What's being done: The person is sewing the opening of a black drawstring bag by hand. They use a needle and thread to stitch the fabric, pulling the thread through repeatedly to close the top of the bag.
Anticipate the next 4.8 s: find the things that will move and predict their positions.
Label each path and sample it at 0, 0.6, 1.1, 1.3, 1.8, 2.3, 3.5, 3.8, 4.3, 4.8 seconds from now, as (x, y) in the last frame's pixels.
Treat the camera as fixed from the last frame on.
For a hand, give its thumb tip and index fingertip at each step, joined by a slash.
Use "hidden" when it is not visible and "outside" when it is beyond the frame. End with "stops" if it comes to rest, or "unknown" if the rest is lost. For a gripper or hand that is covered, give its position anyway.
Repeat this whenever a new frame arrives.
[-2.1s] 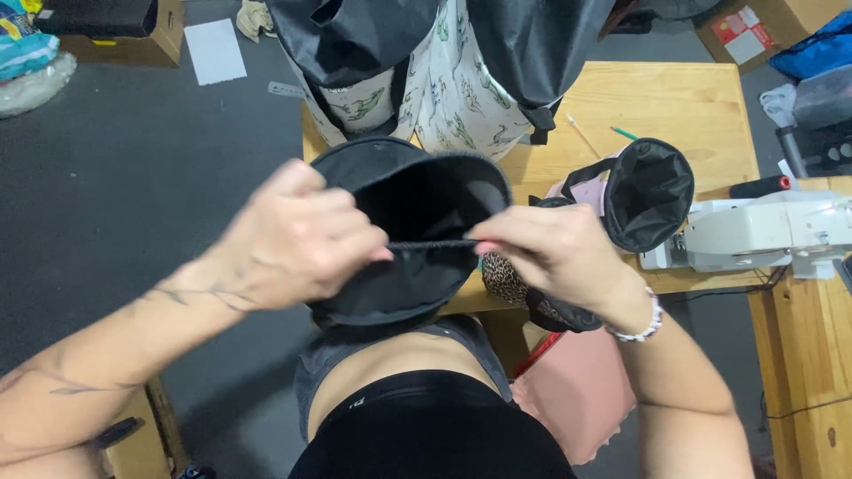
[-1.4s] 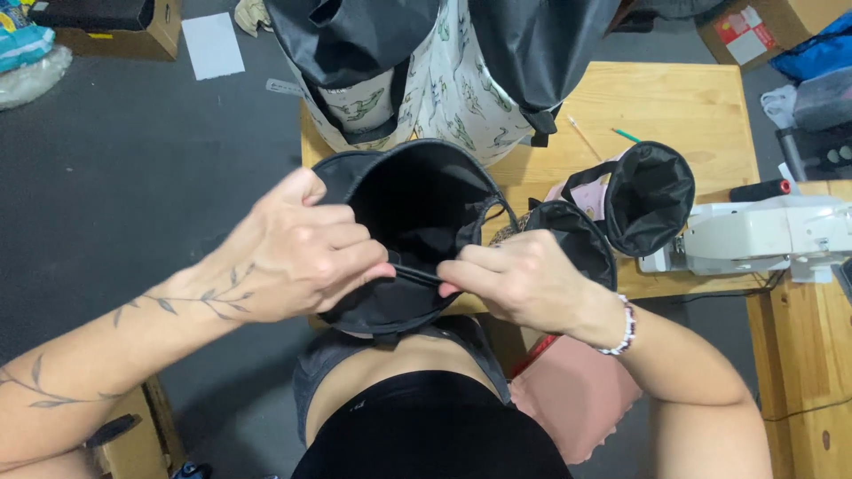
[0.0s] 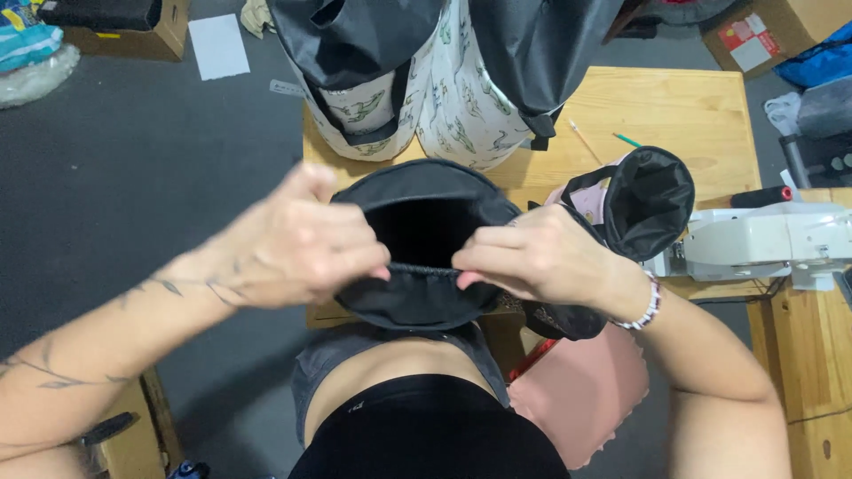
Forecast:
black and pink drawstring bag: (419, 243) (425, 255) (421, 260) (414, 256) (406, 245) (398, 244) (380, 220) (374, 202) (382, 213) (392, 220)
black drawstring cord: (456, 172) (456, 172) (456, 172) (456, 172) (456, 172) (456, 172) (456, 172) (456, 172) (526, 233) (507, 244)
left hand: (398, 267)/(362, 263) (415, 295)/(387, 288) (417, 308)/(380, 296) (408, 298)/(377, 282) (325, 216)/(293, 213) (356, 249)/(313, 217) (282, 167)/(333, 155) (443, 242)/(433, 199) (478, 250)/(471, 247) (424, 277)/(413, 278)
right hand: (458, 277)/(468, 262) (577, 157)/(593, 125) (429, 309)/(439, 307) (458, 321)/(466, 314) (512, 295)/(516, 286) (466, 301)/(470, 286) (440, 258)/(437, 239) (461, 231)/(496, 163) (543, 217)/(508, 250) (622, 168)/(612, 202)

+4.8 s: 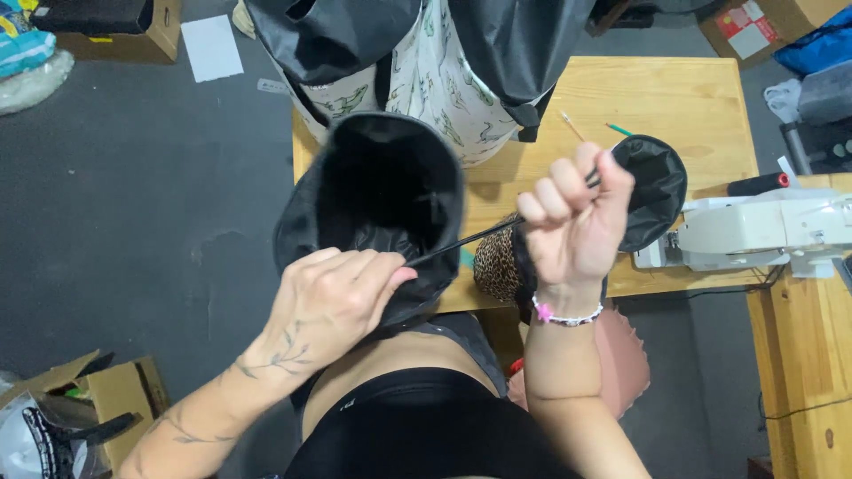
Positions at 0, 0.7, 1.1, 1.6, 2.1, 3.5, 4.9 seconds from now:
black and pink drawstring bag: (373, 213) (389, 224) (362, 225) (387, 198) (373, 218) (351, 200) (381, 240)
black drawstring cord: (486, 233) hidden hidden hidden (443, 136) (443, 136) (518, 164)
left hand: (406, 269)/(397, 271) (376, 271)/(350, 274) (283, 183)/(253, 189) (365, 240)/(345, 243) (379, 284)/(364, 278) (450, 230)/(405, 214) (423, 278)/(416, 286)
right hand: (605, 153)/(596, 189) (451, 264)/(453, 262) (503, 241)/(501, 231) (438, 252)/(434, 184) (415, 267)/(407, 276) (507, 186)/(481, 187) (631, 35)/(619, 38)

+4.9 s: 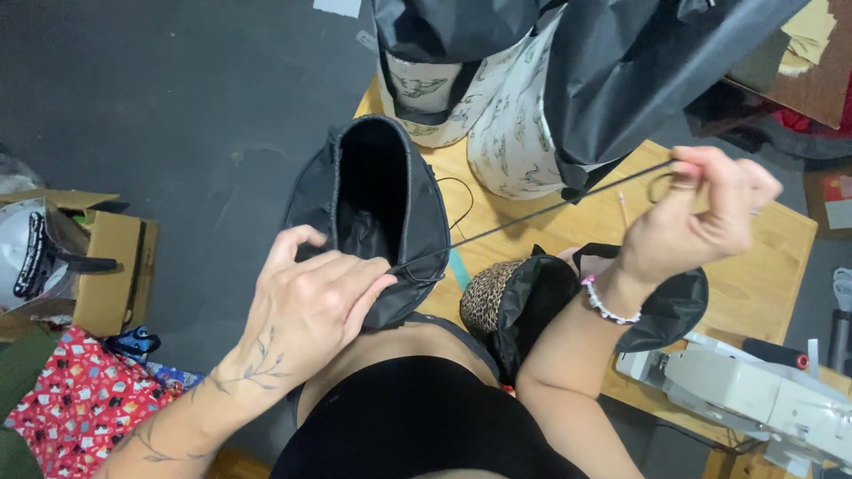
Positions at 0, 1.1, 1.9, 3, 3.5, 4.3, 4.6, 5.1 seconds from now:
black and pink drawstring bag: (370, 220) (386, 229) (384, 225) (397, 214) (412, 250) (417, 242) (394, 242) (384, 243)
black drawstring cord: (532, 216) hidden hidden hidden hidden hidden (459, 213) (459, 213)
left hand: (389, 271)/(381, 275) (370, 260)/(332, 270) (345, 248)/(337, 238) (399, 269)/(379, 266) (374, 279)/(359, 259) (404, 272)/(367, 270) (402, 295)/(370, 284) (329, 205)/(292, 197)
right hand: (694, 150)/(679, 147) (434, 267)/(435, 267) (457, 249)/(456, 259) (389, 296)/(389, 253) (423, 308)/(423, 295) (423, 303)/(421, 250) (411, 293)/(410, 291) (442, 321)/(441, 317)

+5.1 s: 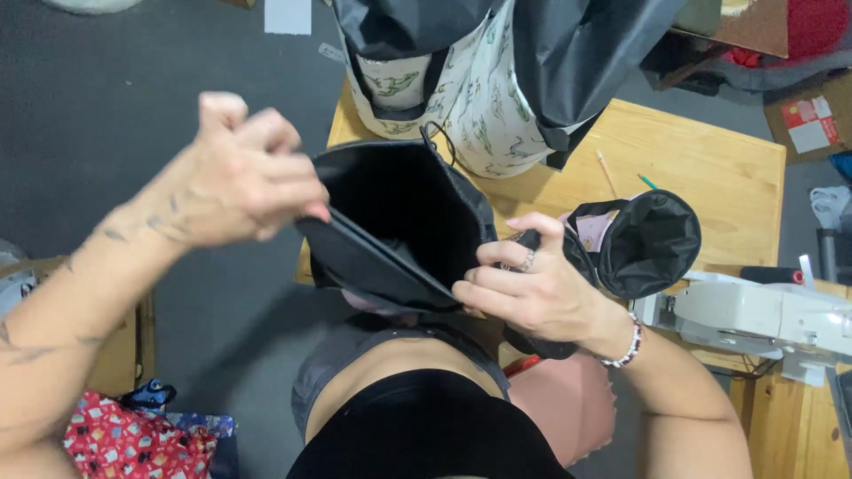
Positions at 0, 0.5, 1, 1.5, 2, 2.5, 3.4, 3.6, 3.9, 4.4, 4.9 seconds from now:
black and pink drawstring bag: (397, 229) (401, 228) (392, 212) (345, 214) (352, 179) (340, 173) (397, 178) (404, 159) (395, 155) (393, 159) (389, 161)
black drawstring cord: (437, 137) (437, 137) (437, 137) (437, 137) (408, 249) (435, 243) (536, 222) (517, 223) (425, 229) (419, 237) (468, 222)
left hand: (336, 204)/(298, 204) (380, 264)/(372, 212) (353, 218)/(365, 238) (280, 156)/(323, 154) (376, 244)/(375, 242) (385, 228)/(375, 230) (429, 176)/(410, 148) (415, 189)/(412, 186) (410, 218)/(404, 212) (411, 234)/(413, 230) (399, 206)/(406, 202)
right hand: (466, 288)/(464, 286) (467, 249)/(449, 256) (444, 272)/(456, 247) (451, 250)/(445, 241) (409, 271)/(417, 246) (479, 248)/(470, 239) (654, 314)/(663, 306) (630, 266)/(640, 269) (531, 238)/(559, 223) (433, 240)/(437, 238) (557, 237)/(561, 242)

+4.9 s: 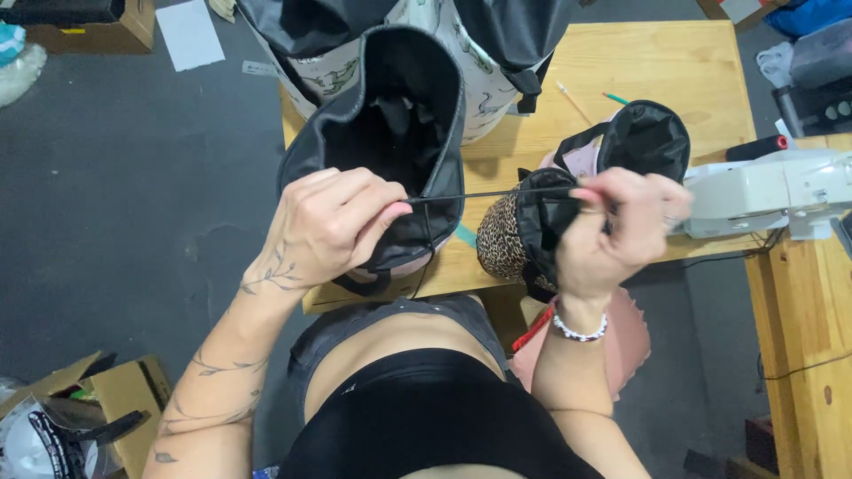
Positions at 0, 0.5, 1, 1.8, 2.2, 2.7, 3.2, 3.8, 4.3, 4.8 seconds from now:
black and pink drawstring bag: (377, 160) (386, 176) (387, 195) (405, 196) (401, 187) (400, 207) (389, 204) (386, 158) (340, 182) (329, 187)
black drawstring cord: (486, 196) (481, 197) (489, 188) (505, 169) (505, 169) (505, 169) (489, 171) (515, 159) (473, 246) (516, 186)
left hand: (404, 203)/(408, 198) (412, 209)/(409, 205) (413, 250)/(405, 245) (344, 196)/(308, 191) (422, 246)/(386, 246) (350, 201)/(319, 203) (343, 195)/(290, 159) (286, 132)/(310, 167) (344, 302)/(349, 280) (315, 252)/(289, 263)
right hand: (578, 180)/(581, 184) (553, 183)/(553, 192) (408, 256)/(396, 220) (524, 219)/(527, 216) (423, 259)/(414, 202) (467, 250)/(466, 241) (485, 244)/(488, 231) (550, 180)/(539, 174) (477, 242)/(469, 253) (609, 154)/(579, 176)

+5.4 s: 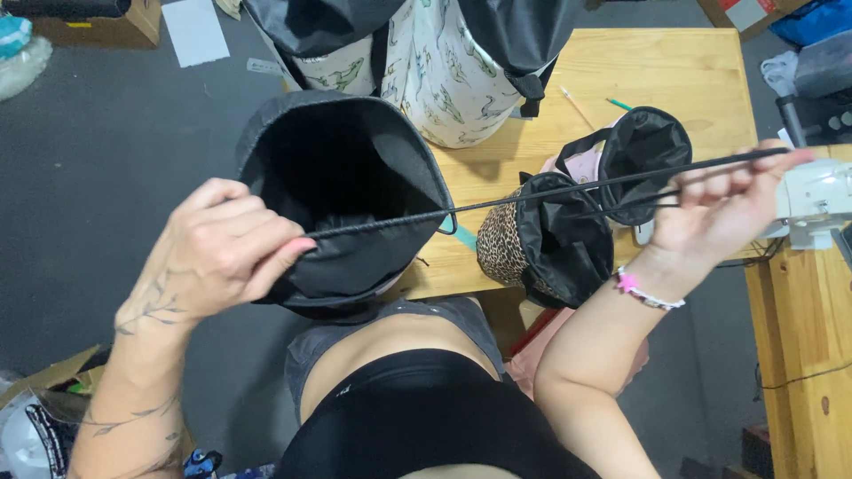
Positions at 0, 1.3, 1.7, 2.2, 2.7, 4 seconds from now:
black and pink drawstring bag: (343, 202) (386, 215) (419, 208) (434, 223) (463, 233) (441, 227)
black drawstring cord: (586, 186) (516, 233) (533, 229) (545, 249) (627, 228) hidden
left hand: (310, 236)/(289, 247) (464, 253)/(467, 247) (487, 238)/(487, 237) (491, 253)/(490, 252) (519, 262)/(517, 258) (400, 252)/(366, 254)
right hand: (786, 167)/(800, 138) (563, 189)/(559, 192) (559, 208)/(562, 220) (513, 254)/(511, 258) (668, 180)/(649, 180) (549, 214)/(542, 224)

